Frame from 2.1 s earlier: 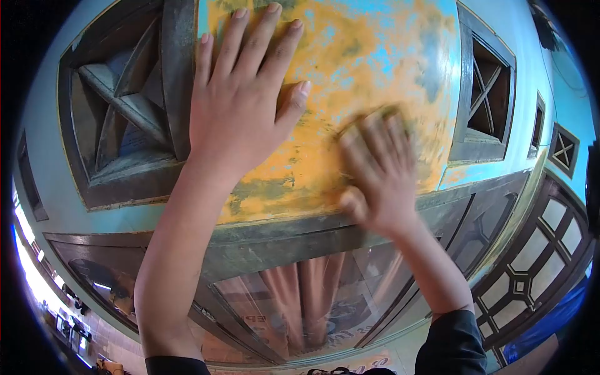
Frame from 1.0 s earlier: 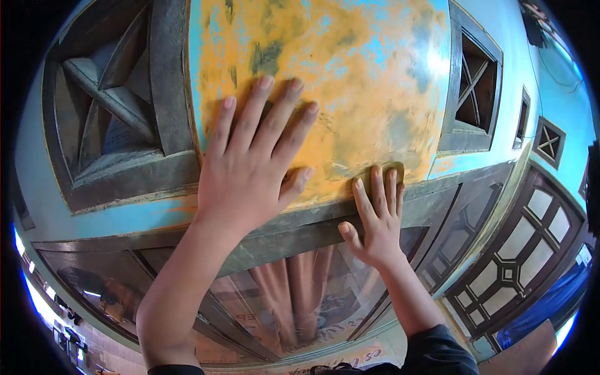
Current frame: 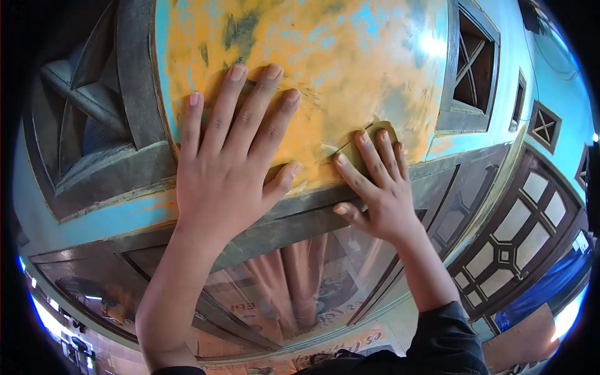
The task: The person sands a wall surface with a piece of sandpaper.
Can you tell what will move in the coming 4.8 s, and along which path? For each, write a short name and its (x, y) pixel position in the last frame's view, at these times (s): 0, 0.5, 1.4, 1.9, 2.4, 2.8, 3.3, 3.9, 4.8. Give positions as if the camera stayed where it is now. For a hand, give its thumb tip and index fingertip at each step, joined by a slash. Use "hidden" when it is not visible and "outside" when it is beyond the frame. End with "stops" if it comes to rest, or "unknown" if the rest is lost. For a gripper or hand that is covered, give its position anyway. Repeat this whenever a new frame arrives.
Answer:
yellow-green sandpaper: (367, 150) (354, 125) (379, 153) (387, 141) (387, 164) (383, 160) (388, 130) (392, 160) (387, 141)
right hand: (332, 206)/(333, 156) (337, 201)/(323, 144) (339, 202)/(349, 154) (340, 185)/(359, 136) (342, 205)/(362, 157) (335, 205)/(356, 156) (338, 174)/(360, 120) (348, 199)/(364, 155) (348, 187)/(359, 141)

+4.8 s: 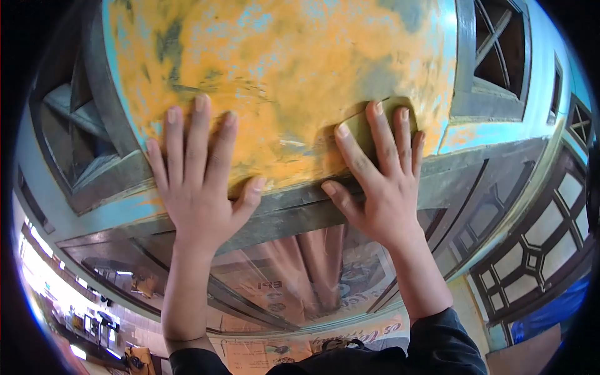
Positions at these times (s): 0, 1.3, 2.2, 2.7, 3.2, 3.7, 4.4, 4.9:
yellow-green sandpaper: (377, 131) hidden (315, 178) (319, 162) (318, 158) (362, 164) (412, 160) (412, 139)
left hand: (255, 174)/(224, 114) (224, 224)/(185, 195) (218, 238)/(191, 203) (221, 242)/(194, 205) (222, 243)/(196, 206) (218, 233)/(174, 198) (282, 220)/(238, 174) (308, 210)/(270, 167)

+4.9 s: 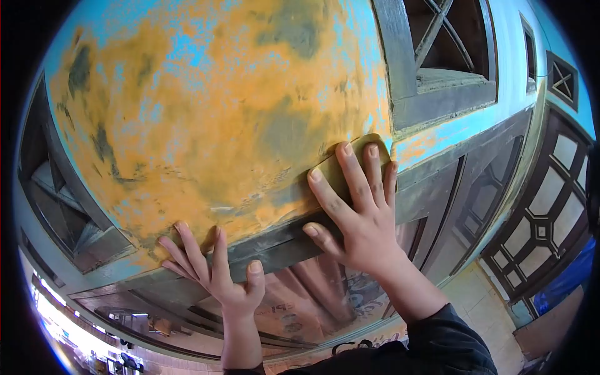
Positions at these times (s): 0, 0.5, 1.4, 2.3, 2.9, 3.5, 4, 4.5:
yellow-green sandpaper: (352, 169) (369, 187) (372, 159) (411, 155) (420, 162) (430, 152) (453, 140) (457, 146)
left hand: (255, 260)/(217, 226) (297, 241)/(256, 205) (294, 239)/(264, 209) (301, 244)/(272, 209) (277, 142)/(249, 72) (376, 157)/(382, 95) unknown
right hand: (311, 227)/(313, 178) (329, 230)/(332, 189) (334, 213)/(337, 166) (372, 199)/(382, 151) (386, 203)/(396, 158) (392, 194)/(402, 147) (417, 171)/(433, 128) (420, 175)/(441, 131)

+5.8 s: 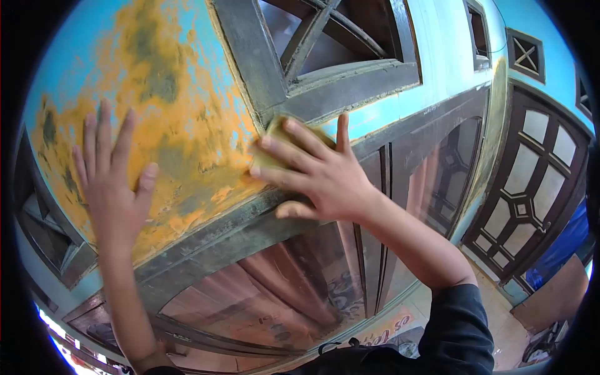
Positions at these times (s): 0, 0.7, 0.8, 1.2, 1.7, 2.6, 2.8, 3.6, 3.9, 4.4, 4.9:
yellow-green sandpaper: (292, 154) (218, 107) (197, 145) (163, 155) (133, 124) (110, 73) (124, 182) (119, 154) (114, 158) (114, 151) (74, 140)
left hand: (145, 160)/(129, 110) (103, 150)/(93, 107) (103, 150)/(93, 108) (109, 165)/(97, 118) (92, 190)/(75, 150) (91, 198)/(71, 161) (100, 211)/(77, 175) (103, 223)/(79, 187) (126, 255)/(100, 212) (149, 197)/(116, 133) (117, 184)/(90, 125)
right hand: (278, 217)/(255, 165) (206, 188)/(180, 140) (197, 210)/(170, 170) (174, 217)/(141, 180) (146, 181)/(112, 147) (112, 121)/(92, 79) (142, 233)/(112, 208) (144, 178)/(127, 175) (141, 180)/(124, 174) (159, 166)/(139, 165) (141, 148)/(128, 111)

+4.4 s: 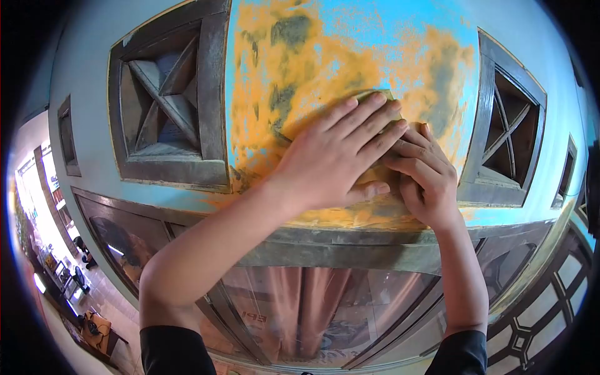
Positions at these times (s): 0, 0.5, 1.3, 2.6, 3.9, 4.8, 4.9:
yellow-green sandpaper: (372, 127) (343, 78) (362, 65) (381, 32) (271, 195) (212, 193) (209, 199)
left hand: (386, 189)/(405, 124) (367, 157)/(375, 88) (379, 129)/(391, 71) (406, 90)/(415, 38) (308, 236)/(290, 188) (256, 226)/(226, 186) (250, 230)/(222, 193)
right hand: (406, 173)/(394, 160) (420, 156)/(429, 123) (414, 146)/(420, 115) (434, 153)/(454, 119) (360, 235)/(380, 209) (356, 246)/(379, 221) (357, 247)/(378, 222)

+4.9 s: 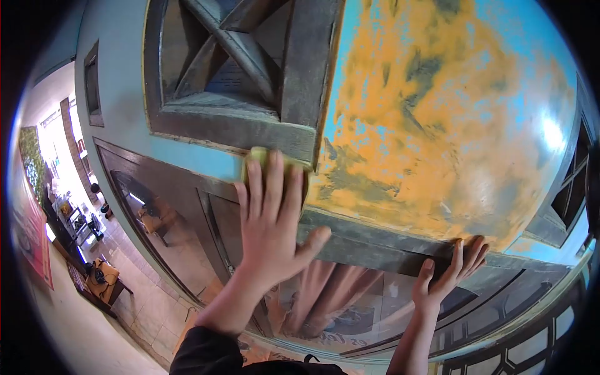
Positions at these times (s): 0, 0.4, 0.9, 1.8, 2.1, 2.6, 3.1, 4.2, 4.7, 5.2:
yellow-green sandpaper: (277, 176) (276, 198) (213, 165) (201, 161) (204, 164) (202, 156) (250, 183) (230, 178) (196, 161) (205, 162)
left hand: (326, 226)/(296, 171) (325, 240)/(286, 183) (271, 198)/(223, 150) (247, 204)/(211, 154) (251, 206)/(217, 157) (251, 198)/(210, 146) (285, 228)/(251, 166) (281, 226)/(241, 169) (253, 202)/(210, 152) (258, 208)/(218, 155)
right hand: (433, 260)/(461, 238) (432, 262)/(462, 239) (426, 260)/(457, 237) (420, 254)/(459, 234) (403, 251)/(440, 226) (340, 242)/(350, 218) (340, 245)/(350, 221) (340, 247)/(355, 223) stops

